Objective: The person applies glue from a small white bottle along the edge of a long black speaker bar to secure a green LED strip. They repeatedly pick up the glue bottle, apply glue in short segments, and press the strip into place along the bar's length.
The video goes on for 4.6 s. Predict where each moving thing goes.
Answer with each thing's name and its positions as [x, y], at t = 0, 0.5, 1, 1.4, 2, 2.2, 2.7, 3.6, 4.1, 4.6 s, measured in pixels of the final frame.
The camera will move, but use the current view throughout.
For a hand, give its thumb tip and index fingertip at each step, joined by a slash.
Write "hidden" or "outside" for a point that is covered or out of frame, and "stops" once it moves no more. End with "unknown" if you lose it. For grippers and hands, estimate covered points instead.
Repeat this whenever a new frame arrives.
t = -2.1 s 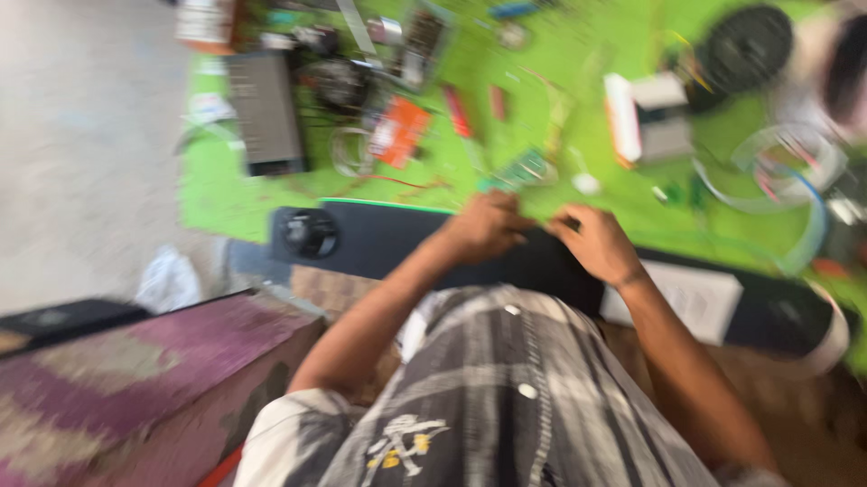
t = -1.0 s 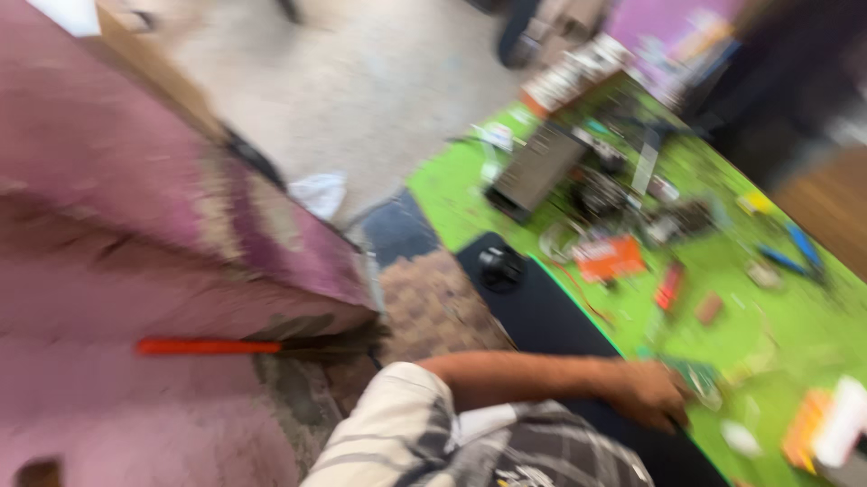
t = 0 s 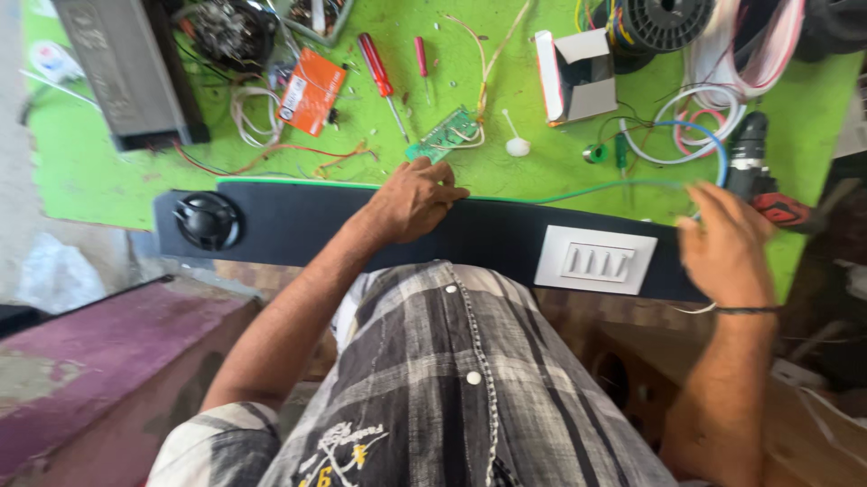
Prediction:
green LED strip: [474, 198] [471, 195] [467, 200] [470, 198] [477, 196] [478, 199] [450, 185] [464, 191] [469, 196] [475, 198]
left hand: [446, 207]/[466, 196] [439, 208]/[467, 197] [459, 201]/[466, 193] [460, 195]/[464, 193] [470, 197]/[483, 191] [477, 200]/[487, 196] [505, 206]/[503, 199] [488, 197]/[500, 195] [490, 196]/[507, 198] [483, 199]/[506, 199]
right hand: [679, 225]/[680, 192] [481, 205]/[481, 196] [480, 203]/[481, 198] [481, 202]/[483, 199] [498, 203]/[501, 198] [502, 205]/[503, 201] unknown

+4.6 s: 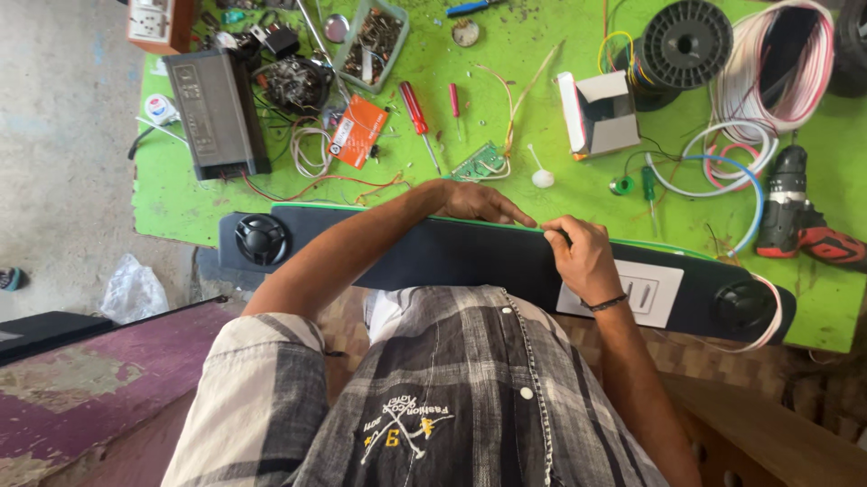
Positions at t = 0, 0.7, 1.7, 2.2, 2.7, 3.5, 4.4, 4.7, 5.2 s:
small white glue bottle: [543, 177] [543, 177] [549, 272] [537, 259] [539, 256] [541, 254] [545, 257] [543, 253] [539, 249]
green LED strip: [499, 225] [487, 238] [485, 231] [486, 227] [479, 228] stops
right hand: [546, 229]/[548, 226] [539, 199]/[560, 163] [540, 278]/[550, 262] [529, 264]/[538, 249] [532, 255]/[542, 246] [531, 250]/[544, 239] [539, 255]/[548, 244] [533, 250]/[545, 239] [531, 248]/[544, 233]

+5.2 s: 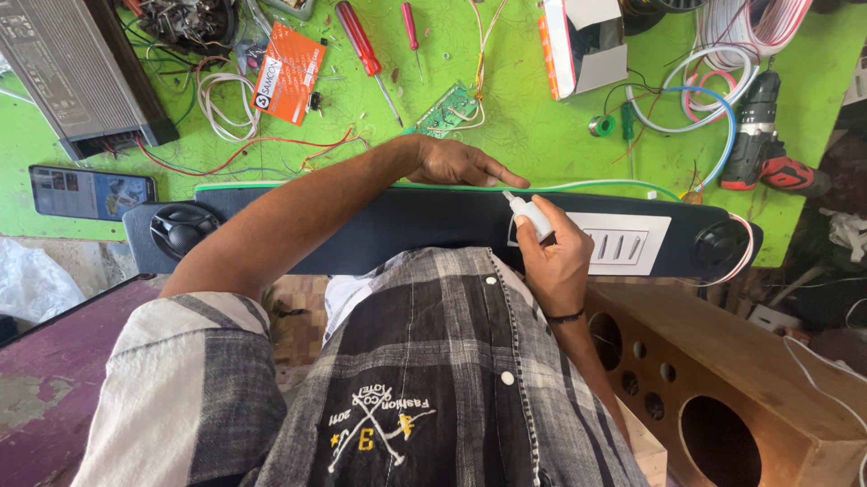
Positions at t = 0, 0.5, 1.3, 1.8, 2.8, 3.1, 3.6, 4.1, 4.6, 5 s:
small white glue bottle: [531, 218] [541, 217] [546, 216] [536, 214] [539, 221] [537, 217] [608, 183] [523, 217] stops
right hand: [524, 219]/[536, 198] [536, 215]/[540, 200] [540, 214]/[545, 198] [527, 216]/[538, 195] [534, 218]/[540, 202] [532, 217]/[539, 202] [610, 191]/[601, 168] [518, 215]/[525, 200] stops

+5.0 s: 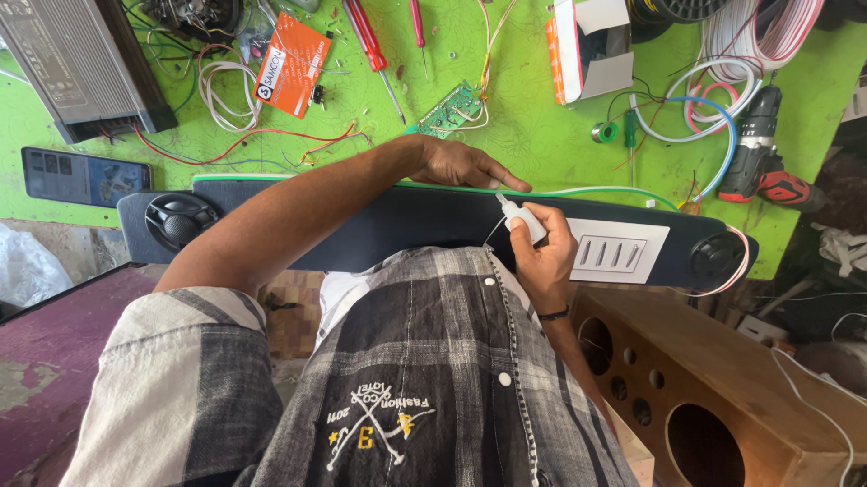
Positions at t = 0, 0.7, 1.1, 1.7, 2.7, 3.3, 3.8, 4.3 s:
small white glue bottle: [523, 222] [617, 175] [532, 141] [528, 127] stops
green LED strip: [450, 188] [450, 188] [448, 187] [450, 188] [452, 190] [455, 184] [475, 188] [481, 193]
left hand: [500, 191]/[523, 192] [499, 191]/[522, 192] [493, 193]/[518, 193] [490, 193]/[517, 194] [495, 196]/[510, 197] [486, 182]/[478, 178] [483, 191]/[479, 183] [520, 145]/[535, 117]
right hand: [517, 219]/[526, 207] [609, 184]/[621, 159] [533, 152]/[542, 131] [544, 160]/[555, 143] [525, 202]/[529, 192] [513, 209]/[507, 187] stops

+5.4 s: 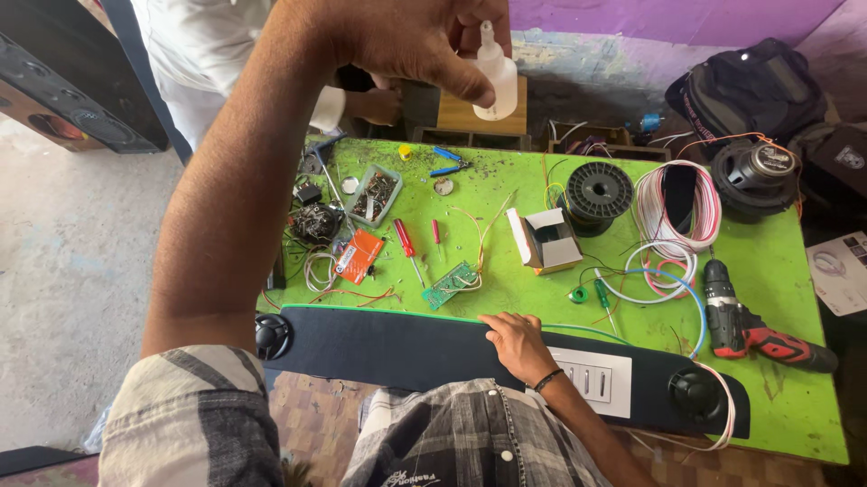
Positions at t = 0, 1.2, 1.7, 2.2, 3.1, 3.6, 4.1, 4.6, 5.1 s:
small white glue bottle: [494, 84] [509, 276] stops
green LED strip: [455, 318] [461, 324] [459, 324] [460, 323] [465, 328] stops
left hand: [484, 104]/[495, 43] [501, 289]/[508, 271] [464, 344]/[467, 317] [486, 358]/[482, 317] [487, 347]/[487, 329] [497, 334]/[485, 336] [499, 331]/[487, 337] [483, 325]/[480, 330] [494, 331]/[499, 329]
right hand: [489, 335]/[483, 318] [490, 343]/[481, 323] [491, 343]/[483, 322] [491, 344]/[491, 323] [575, 346]/[570, 338] [668, 346]/[678, 353] [534, 342]/[530, 323] [539, 340]/[536, 332] [539, 338]/[535, 331]

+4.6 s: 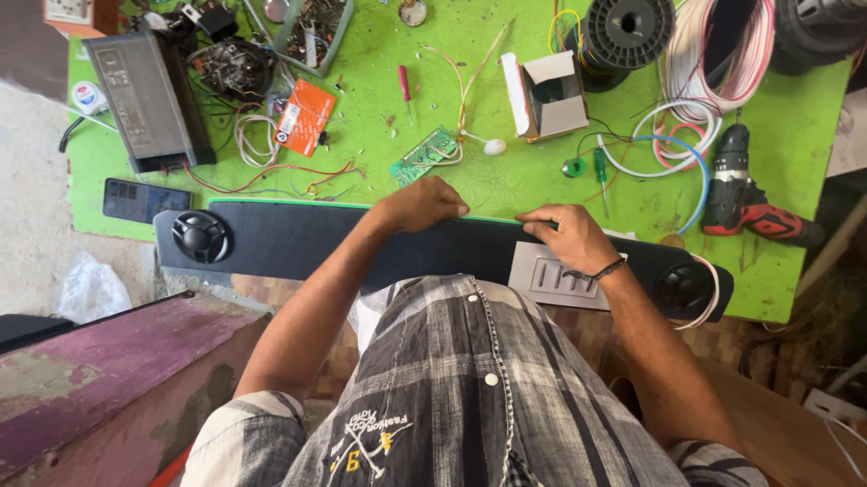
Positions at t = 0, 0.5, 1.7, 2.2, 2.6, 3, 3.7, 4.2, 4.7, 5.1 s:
small white glue bottle: [494, 146] [494, 146] [494, 146] [494, 146] [494, 146] [494, 146] [507, 158] [532, 250] [534, 261] [528, 247]
left hand: [463, 211]/[459, 214] [476, 217]/[481, 213] [485, 216]/[502, 214] [483, 217]/[505, 216] [482, 219]/[503, 220] [480, 219]/[504, 217] [480, 218]/[506, 217] [484, 218]/[510, 211] stops
right hand: [527, 228]/[524, 219] [527, 227]/[523, 217] [521, 221]/[518, 216] [577, 229]/[569, 220] [579, 201]/[584, 188] [528, 192]/[529, 148] [501, 173]/[503, 154] [525, 264]/[532, 240] [536, 265]/[531, 251] [521, 249]/[530, 237]

